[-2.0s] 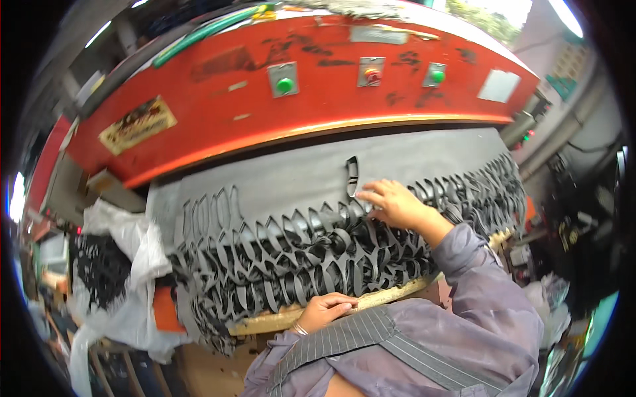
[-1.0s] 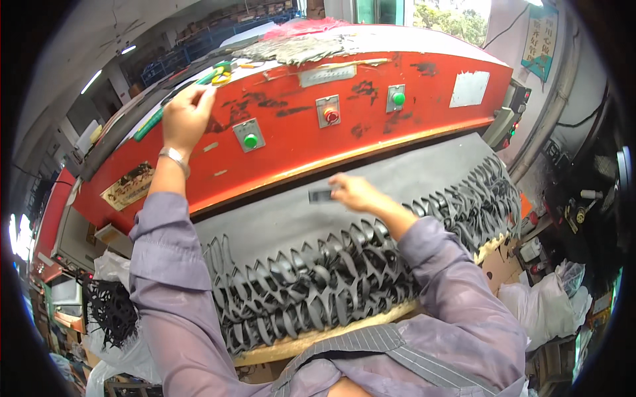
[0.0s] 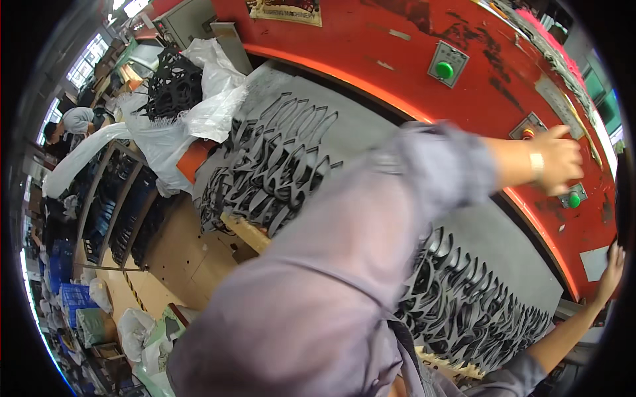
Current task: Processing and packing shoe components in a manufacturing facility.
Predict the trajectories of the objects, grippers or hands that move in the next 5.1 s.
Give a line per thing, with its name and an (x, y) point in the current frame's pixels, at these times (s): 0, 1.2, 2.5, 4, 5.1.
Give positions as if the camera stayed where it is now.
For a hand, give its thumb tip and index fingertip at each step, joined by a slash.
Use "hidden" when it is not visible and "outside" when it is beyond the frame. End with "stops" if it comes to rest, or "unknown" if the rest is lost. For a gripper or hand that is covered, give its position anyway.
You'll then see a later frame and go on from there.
black metal cutting die: hidden (343, 130) hidden (353, 141) (361, 143)
left hand: (558, 189)/(567, 174) (314, 175)/(324, 151) (444, 99)/(437, 103) (322, 173)/(329, 153) (331, 171)/(340, 159)

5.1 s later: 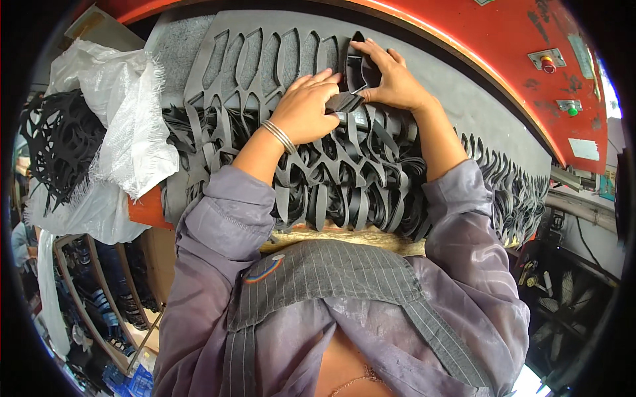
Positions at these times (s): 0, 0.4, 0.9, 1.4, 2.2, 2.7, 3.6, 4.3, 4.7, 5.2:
black metal cutting die: (356, 66) (352, 64) hidden hidden (338, 68) (356, 130) (367, 76) (367, 53) stops
gray perforated material sheet: (348, 139) (348, 139) (348, 139) (348, 139) (348, 139) (348, 139) (348, 139) (348, 139) (348, 139) (374, 88)
yellowish sliding cutting board: (343, 237) (343, 237) (343, 237) (395, 150) (356, 242) (356, 242) (356, 242) (356, 242) (356, 242) (375, 147)
stack of gray cut pieces: (342, 101) (335, 102) (444, 4) (369, 108) (339, 114) (333, 120) (357, 132) (370, 16) (472, 17) (364, 131)
left hand: (332, 113)/(334, 93) (329, 113)/(332, 87) (461, 18)/(439, 19) (364, 111)/(359, 107) (324, 118)/(336, 103) (359, 125)/(347, 114) (350, 134)/(352, 117) (396, 32)/(380, 20) (459, 20)/(459, 8) (347, 136)/(346, 127)
right hand: (356, 105)/(353, 48) (354, 105)/(350, 53) (590, 122)/(587, 107) (456, 142)/(462, 119) (358, 66)/(334, 59) (358, 154)/(363, 126) (361, 112)/(369, 67) (539, 76)/(545, 58) (575, 106)/(578, 112) (384, 161)/(391, 144)

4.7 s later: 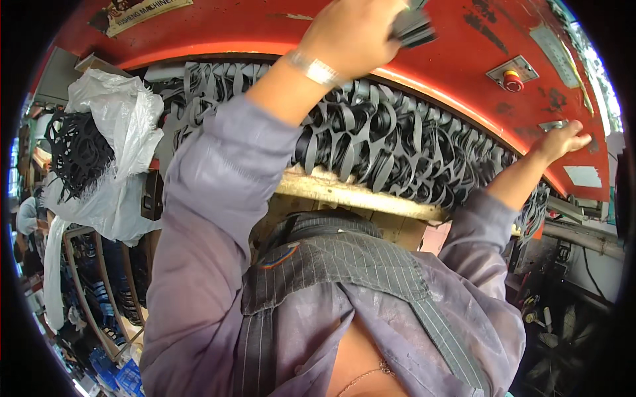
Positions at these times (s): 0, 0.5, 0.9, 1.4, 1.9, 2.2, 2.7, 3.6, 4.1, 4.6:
black metal cutting die: (313, 86) (313, 86) (313, 86) (344, 121) (338, 113) (343, 114) (344, 112) hidden hidden (333, 84)
gray perforated material sheet: (363, 129) (339, 126) (331, 184) (331, 184) (331, 184) (331, 184) (331, 184) (331, 184) (356, 124) (343, 145)
yellowish sliding cutting board: (358, 198) (336, 181) (330, 268) (330, 268) (330, 268) (330, 268) (330, 268) (330, 268) (343, 177) (337, 216)
stack of gray cut pieces: (410, 27) (323, 161) (316, 139) (286, 128) (290, 159) (269, 173) (291, 138) (415, 21) (316, 157) (308, 191)
left hand: (396, 34)/(393, 21) (306, 166)/(305, 158) (300, 149)/(301, 139) (310, 138)/(303, 125) (276, 124)/(288, 130) (244, 139)/(261, 138) (304, 150)/(287, 144) (416, 46)/(414, 24) (305, 165)/(302, 147) (301, 200)/(299, 178)
right hand: (570, 118)/(577, 125) (347, 191)/(353, 174) (328, 131)/(338, 116) (337, 132)/(340, 115) (351, 110)/(346, 109) (354, 132)/(344, 108) (336, 147)/(346, 96) (589, 135)/(587, 141) (364, 194)/(369, 171) (367, 228)/(362, 206)

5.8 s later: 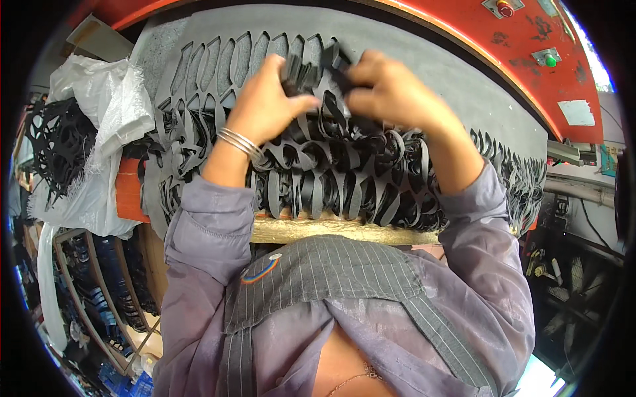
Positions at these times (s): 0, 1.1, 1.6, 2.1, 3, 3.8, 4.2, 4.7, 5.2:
black metal cutting die: (346, 81) (352, 63) hidden hidden hidden (370, 30) (374, 14) (378, 20) (361, 19)
yellowish sliding cutting board: (338, 231) (338, 231) (338, 231) (378, 202) (376, 175) stops
stack of gray cut pieces: (300, 74) (348, 108) (478, 42) (370, 238) hidden (353, 92) stops
stack of gray cut pieces: hidden hidden hidden hidden hidden outside (376, 22) (383, 21) outside
left hand: (316, 96)/(289, 66) (335, 129)/(339, 101) (460, 48)/(455, 5) (381, 221)/(367, 169) (366, 62)/(354, 55) (412, 5)/outside (371, 22)/(370, 6) (372, 24)/(370, 14) outside
right hand: (354, 90)/(353, 80) (349, 93)/(353, 51) (595, 144)/(598, 142) (430, 206)/(439, 187) (406, 72)/(408, 76) (413, 21)/(401, 10) (406, 7)/outside (382, 21)/outside outside

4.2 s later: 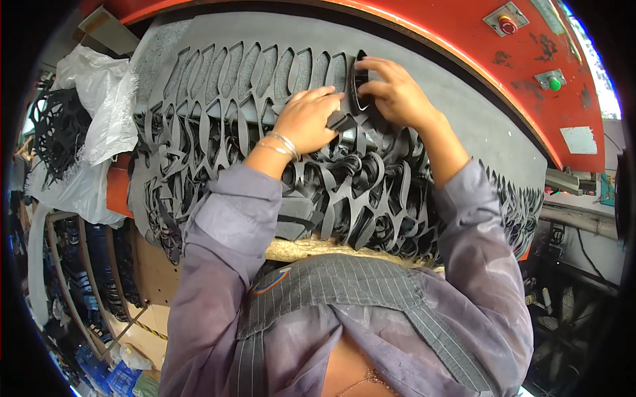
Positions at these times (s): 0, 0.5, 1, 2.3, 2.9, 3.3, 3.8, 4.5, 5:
black metal cutting die: (362, 82) (366, 87) (351, 82) (351, 82) (396, 93) (377, 139) (382, 123) (378, 128) hidden
gray perforated material sheet: (338, 154) (338, 154) (338, 154) (351, 188) (362, 244) stops
yellowish sliding cutting board: (338, 250) (338, 250) (338, 250) (341, 252) (344, 304) stops
stack of gray cut pieces: (341, 122) (348, 122) (331, 91) (333, 251) (352, 195) (364, 176) (372, 210) (372, 214) (495, 240)
left hand: (336, 123)/(339, 102) (337, 125)/(337, 113) (334, 96)/(327, 83) (327, 251)/(326, 241) (343, 195)/(357, 175) (384, 192)/(356, 164) (359, 208)/(365, 199) (355, 215)/(365, 202) (494, 231)/(499, 234)
right hand: (377, 103)/(364, 90) (350, 117)/(360, 86) (391, 96)/(409, 63) (377, 279)/(372, 261) (406, 155)/(415, 136) (386, 204)/(385, 186) (382, 187)/(393, 143) (383, 188)/(393, 146) (584, 264)/(582, 257)

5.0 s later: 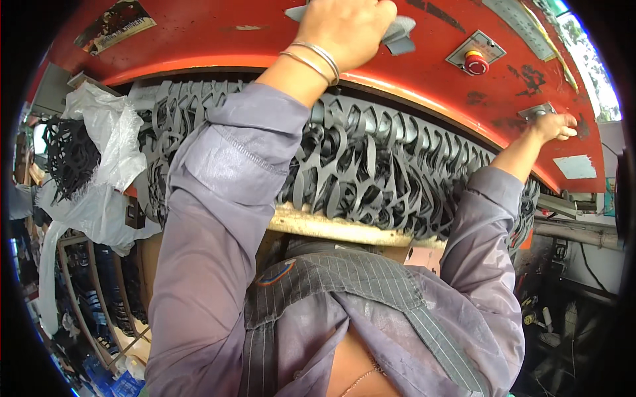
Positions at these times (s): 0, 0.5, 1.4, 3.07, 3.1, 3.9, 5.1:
black metal cutting die: hidden hidden (370, 111) (359, 118) (355, 122) stops
gray perforated material sheet: (353, 154) (341, 162) (341, 202) (341, 202) (341, 202) (341, 202) (350, 247)
yellowish sliding cutting board: (348, 231) (334, 238) (308, 292) stops
stack of gray cut pieces: (396, 33) (325, 212) (341, 171) (346, 163) (344, 152) hidden hidden
left hand: (390, 28)/(383, 17) (308, 215)/(308, 206) (336, 177)/(331, 158) (343, 178)/(345, 155) (346, 167)/(343, 143) (385, 178)/(380, 160) (349, 229)/(344, 201)
right hand: (578, 122)/(580, 137) (342, 233)/(346, 211) (360, 131)/(363, 121) (376, 163)/(389, 110) (391, 157)/(411, 107) (566, 218)/(572, 211) (381, 284)/(378, 269)

